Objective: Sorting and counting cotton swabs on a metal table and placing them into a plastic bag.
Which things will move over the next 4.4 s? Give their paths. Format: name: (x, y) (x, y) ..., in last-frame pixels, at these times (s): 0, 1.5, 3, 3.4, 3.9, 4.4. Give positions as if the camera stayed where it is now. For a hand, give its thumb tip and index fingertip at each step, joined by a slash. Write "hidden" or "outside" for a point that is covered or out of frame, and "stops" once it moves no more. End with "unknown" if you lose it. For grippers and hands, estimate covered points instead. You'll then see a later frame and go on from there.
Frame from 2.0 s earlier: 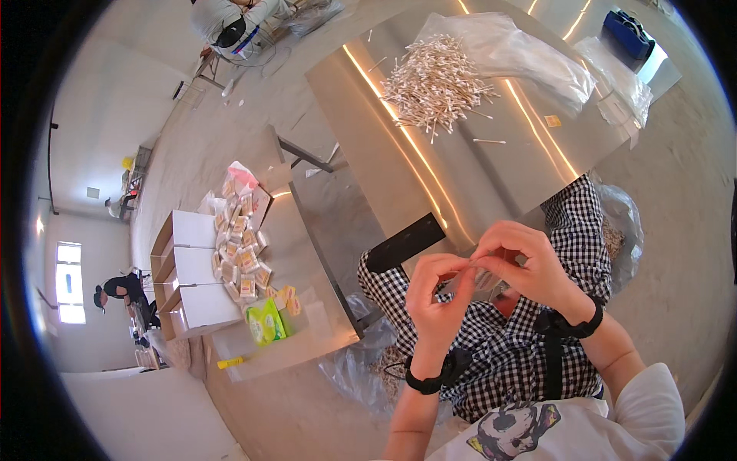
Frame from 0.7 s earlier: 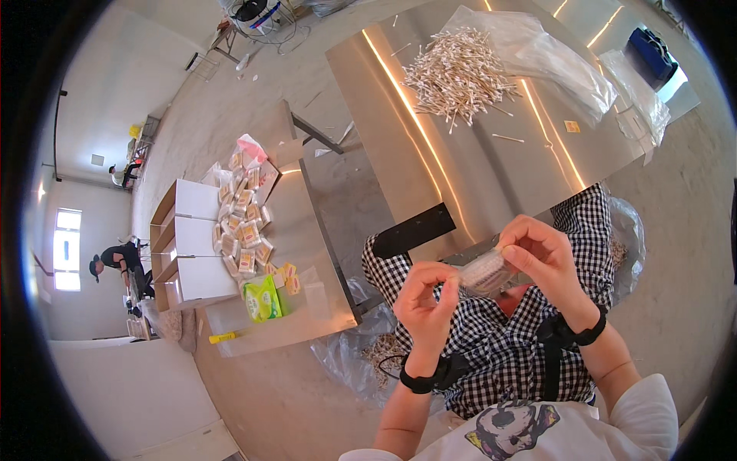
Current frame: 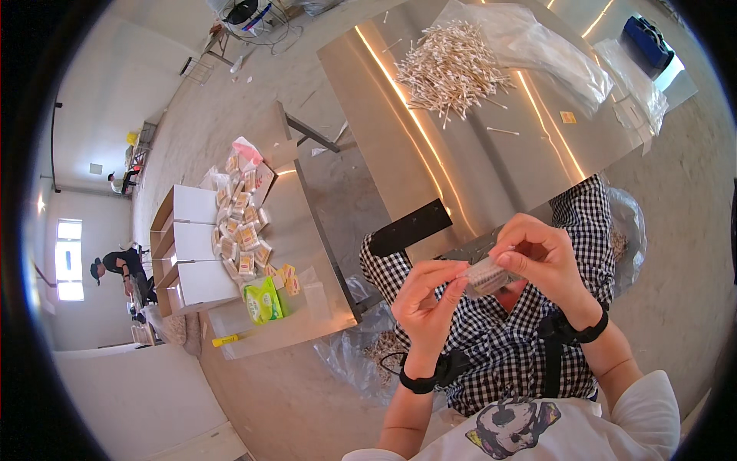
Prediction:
small plastic bag filled with cotton swabs: (487, 277) (475, 278) (466, 282) (485, 272) (248, 238) (246, 238)
left hand: (461, 276)/(456, 270) (459, 262)/(454, 260) (470, 263)/(462, 265) (468, 272)/(464, 261) (241, 265)/(247, 259) (323, 292)/(310, 295)
right hand: (499, 258)/(496, 254) (479, 263)/(482, 253) (481, 271)/(482, 261) (498, 260)/(499, 254) (496, 240)/(492, 234) (502, 240)/(498, 233)

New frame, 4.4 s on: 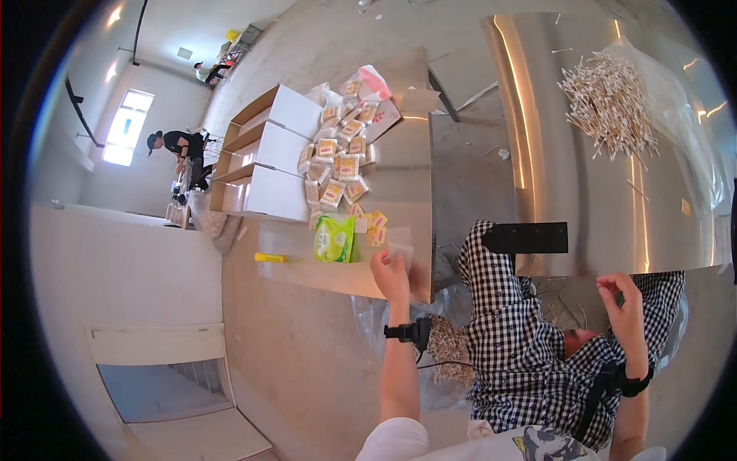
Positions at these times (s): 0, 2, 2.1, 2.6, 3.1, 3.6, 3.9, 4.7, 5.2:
small empty clear plastic bag: (398, 254) (589, 298) (588, 294) (576, 322) (581, 312) (552, 317) (483, 247) (490, 244) (511, 236)
left hand: (401, 255)/(386, 252) (529, 298)/(532, 295) (529, 297)/(532, 295) (551, 307)/(548, 310) (552, 314)/(541, 307) (535, 311)/(534, 283) (481, 250)/(476, 233) (477, 247)/(480, 214) (494, 248)/(508, 208)
right hand: (603, 291)/(603, 282) (557, 329)/(563, 304) (557, 328)/(563, 304) (559, 324)/(557, 307) (568, 305)/(573, 298) (556, 315)/(559, 298) (591, 313)/(595, 297) (583, 309)/(588, 290) (581, 303)/(587, 284)

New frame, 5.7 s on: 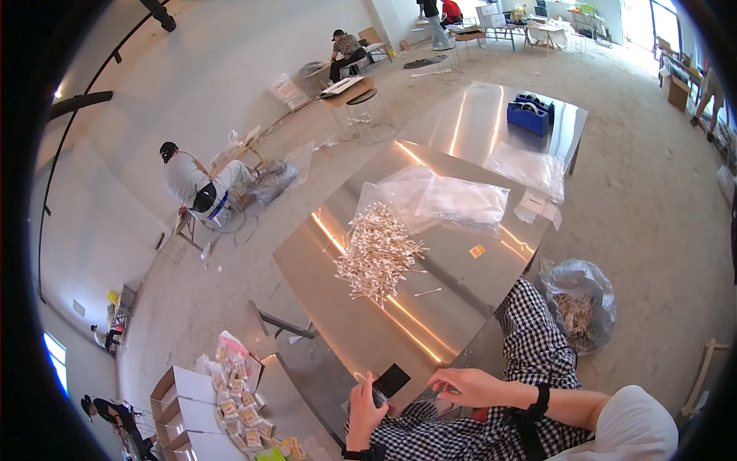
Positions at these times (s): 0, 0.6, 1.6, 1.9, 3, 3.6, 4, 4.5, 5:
white paper tissue: hidden hidden hidden hidden hidden (219, 457) outside (252, 444) (222, 427)
green tissue pack: (272, 456) (272, 456) hidden hidden hidden (231, 459) outside (280, 438) (285, 448)
left hand: (387, 403)/(368, 373) (290, 454)/(274, 451) outside outside (242, 449)/(237, 449) (213, 455)/(211, 457) outside (224, 456)/(227, 458) (228, 441)/(221, 434)
right hand: (440, 397)/(433, 384) (455, 382)/(442, 370) (441, 389)/(433, 377) (438, 391)/(431, 379) (437, 393)/(430, 381) (442, 391)/(436, 380) (448, 389)/(439, 378) (460, 375)/(449, 366) (450, 384)/(438, 375)

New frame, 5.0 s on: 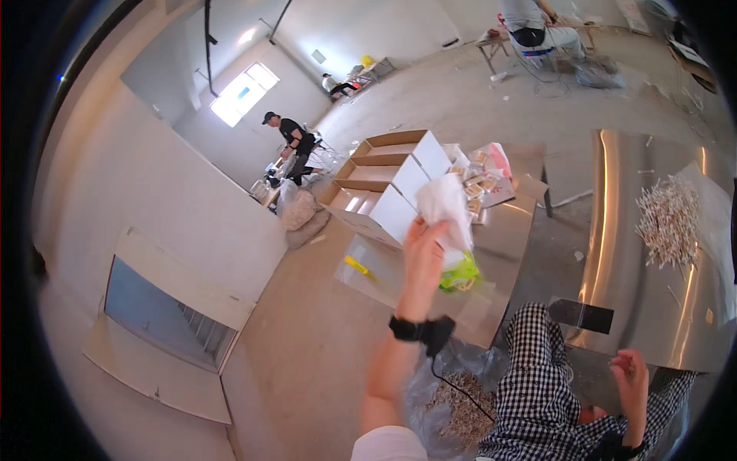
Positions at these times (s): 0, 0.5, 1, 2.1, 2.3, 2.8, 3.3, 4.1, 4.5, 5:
white paper tissue: (444, 210) (601, 341) (624, 357) outside outside outside (596, 458) outside outside outside
left hand: (437, 225)/(434, 214) (587, 348)/(598, 328) (603, 366)/(615, 322) outside outside outside outside outside outside/(579, 455) outside
right hand: (615, 370)/(620, 355) (647, 361)/(641, 317) (635, 371)/(638, 359) unknown

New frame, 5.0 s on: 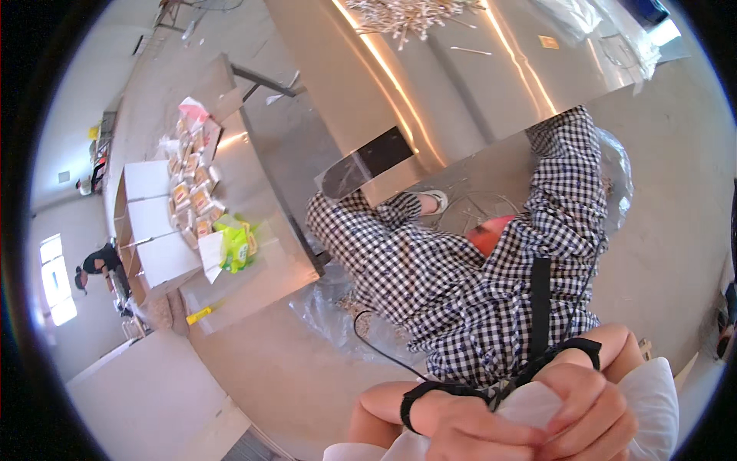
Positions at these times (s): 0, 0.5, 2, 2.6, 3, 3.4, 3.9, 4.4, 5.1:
white paper tissue: (527, 408) (447, 256) (530, 430) (530, 432) (528, 425) (539, 443) hidden hidden hidden
left hand: (484, 446)/(500, 430) (392, 277)/(398, 240) outside outside outside outside outside outside outside
right hand: (657, 330)/(655, 332) (505, 238)/(487, 208) outside outside/(575, 452) outside/(558, 445) outside unknown

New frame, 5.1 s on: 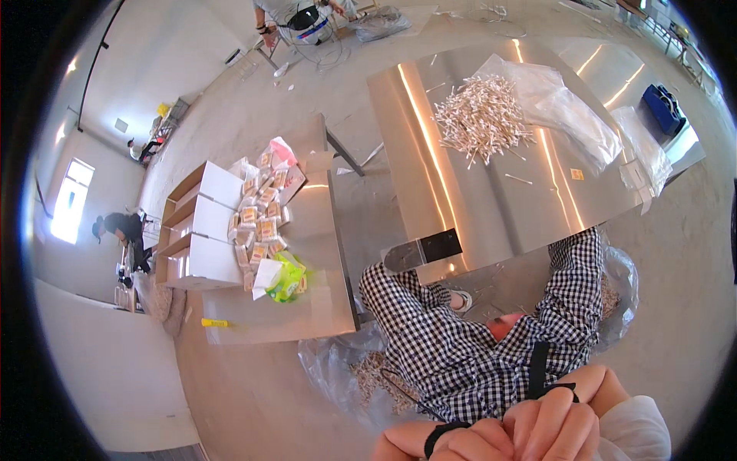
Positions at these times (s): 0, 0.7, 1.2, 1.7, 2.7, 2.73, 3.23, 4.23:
white paper tissue: hidden hidden hidden (465, 315) (493, 290) (493, 289) (471, 283) (466, 283)
left hand: outside outside outside (440, 331)/(438, 306) (477, 314)/(462, 288) (476, 313)/(460, 288) (454, 314)/(441, 309) (481, 300)/(463, 284)
right hand: outside (538, 350)/(542, 410) (552, 439)/outside (487, 312)/(479, 288) (498, 308)/(491, 270) (497, 309)/(491, 270) (499, 302)/(492, 249) (486, 307)/(486, 296)

